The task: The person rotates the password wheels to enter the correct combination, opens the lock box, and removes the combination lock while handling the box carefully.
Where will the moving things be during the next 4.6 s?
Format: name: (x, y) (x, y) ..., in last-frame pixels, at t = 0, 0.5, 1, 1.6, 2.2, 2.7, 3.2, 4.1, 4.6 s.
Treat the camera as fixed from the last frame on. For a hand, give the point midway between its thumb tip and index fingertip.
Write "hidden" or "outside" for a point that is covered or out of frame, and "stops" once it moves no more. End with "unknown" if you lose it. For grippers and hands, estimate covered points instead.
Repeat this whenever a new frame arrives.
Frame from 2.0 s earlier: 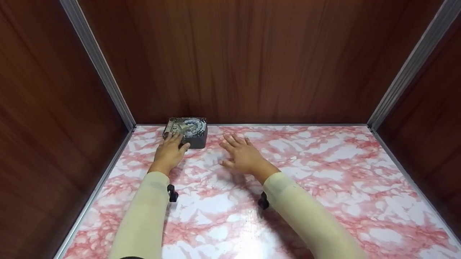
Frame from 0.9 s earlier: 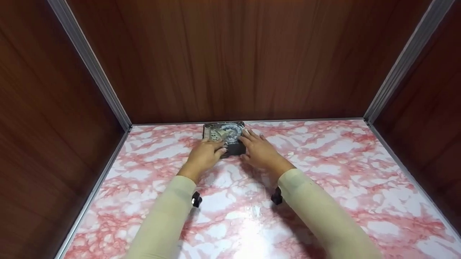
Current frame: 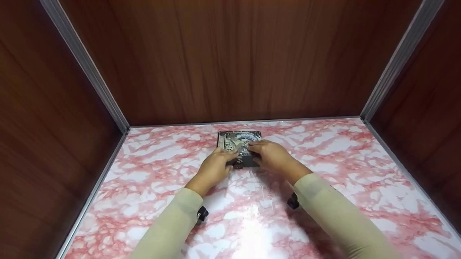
small combination padlock: (238, 165) (238, 165) (238, 165) (238, 165) (244, 174) (246, 177) (246, 176) (244, 168) (245, 169)
left hand: (239, 157) (243, 162) (245, 165) (244, 169) (243, 176) (245, 175) (246, 176) (242, 167) (246, 167)
right hand: (254, 151) (258, 154) (259, 158) (261, 159) (253, 178) (254, 178) (255, 174) (253, 169) (252, 168)

